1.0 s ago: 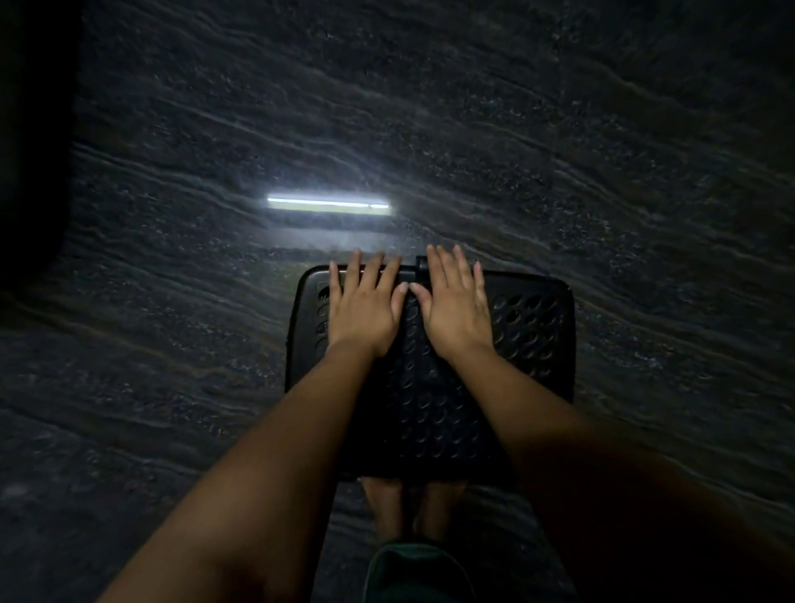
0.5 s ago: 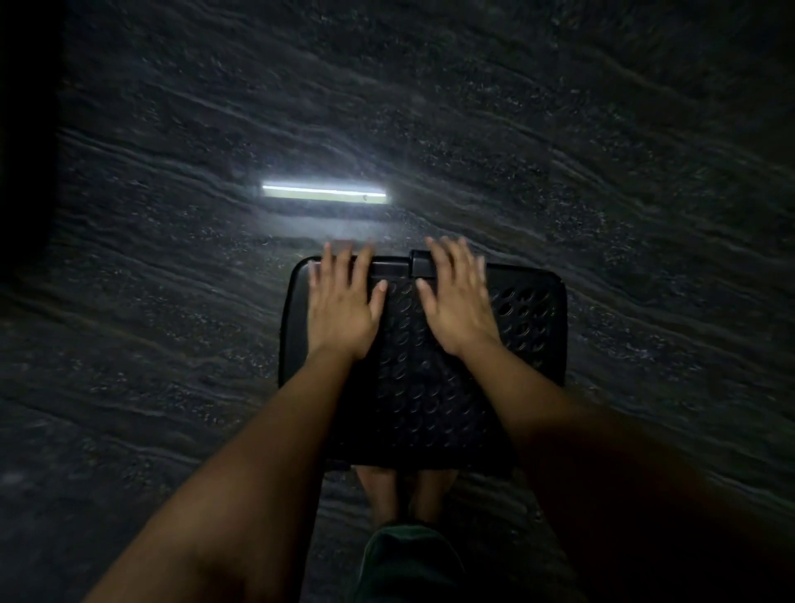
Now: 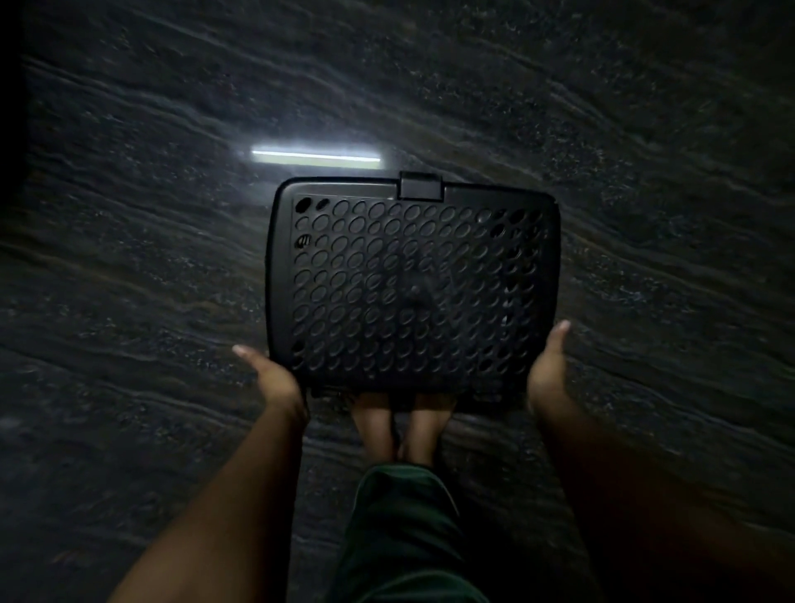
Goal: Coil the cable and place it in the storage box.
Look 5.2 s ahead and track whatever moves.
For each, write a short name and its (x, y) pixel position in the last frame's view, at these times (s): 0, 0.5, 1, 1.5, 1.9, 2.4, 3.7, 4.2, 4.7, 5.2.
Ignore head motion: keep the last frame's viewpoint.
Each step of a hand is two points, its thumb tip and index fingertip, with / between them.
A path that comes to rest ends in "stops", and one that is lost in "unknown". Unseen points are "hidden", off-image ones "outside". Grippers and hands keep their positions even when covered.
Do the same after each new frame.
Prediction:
black perforated plastic storage basket with lid and handles: (411, 288) (411, 288) (411, 288) (414, 303) (416, 289) (414, 284) (400, 293) hidden hidden outside
left hand: (242, 338)/(287, 346) (254, 369)/(309, 356) (287, 363)/(302, 376) (382, 404)/(312, 395) (401, 293)/(359, 255) (421, 287)/(409, 266) (257, 225)/(280, 259) unknown
right hand: (558, 318)/(525, 328) (559, 335)/(509, 336) (553, 338)/(524, 349) (572, 315)/(545, 352) (592, 194)/(589, 239) (547, 177)/(503, 222) (293, 271)/(372, 312) unknown

